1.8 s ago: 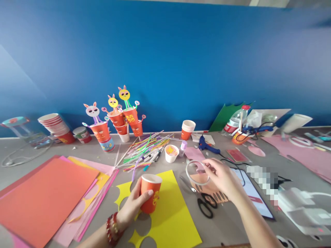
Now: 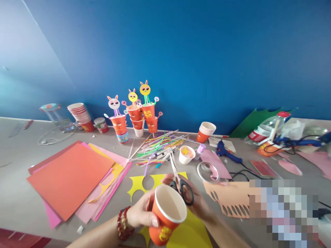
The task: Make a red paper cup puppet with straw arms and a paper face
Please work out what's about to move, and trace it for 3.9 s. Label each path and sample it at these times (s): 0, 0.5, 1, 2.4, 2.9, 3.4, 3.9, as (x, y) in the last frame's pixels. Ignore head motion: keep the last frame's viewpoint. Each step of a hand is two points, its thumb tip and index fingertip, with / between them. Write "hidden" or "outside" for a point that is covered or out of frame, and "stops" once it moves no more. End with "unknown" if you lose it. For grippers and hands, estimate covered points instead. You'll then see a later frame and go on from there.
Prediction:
red paper cup with gold print: (167, 215) (168, 217) (160, 181) (160, 165) (160, 166) (160, 166) hidden
black-handled scissors: (178, 180) (179, 177) (201, 182) (185, 196) (185, 196) (184, 198) (183, 195)
left hand: (157, 223)/(175, 199) (160, 221)/(182, 203) (157, 172)/(167, 173) (154, 156)/(165, 160) (155, 157)/(166, 162) (156, 157)/(167, 165) unknown
right hand: (182, 186)/(167, 178) (182, 181)/(168, 182) (196, 171)/(182, 164) (172, 184)/(177, 196) (173, 184)/(171, 193) (172, 184)/(170, 195) (170, 183)/(168, 193)

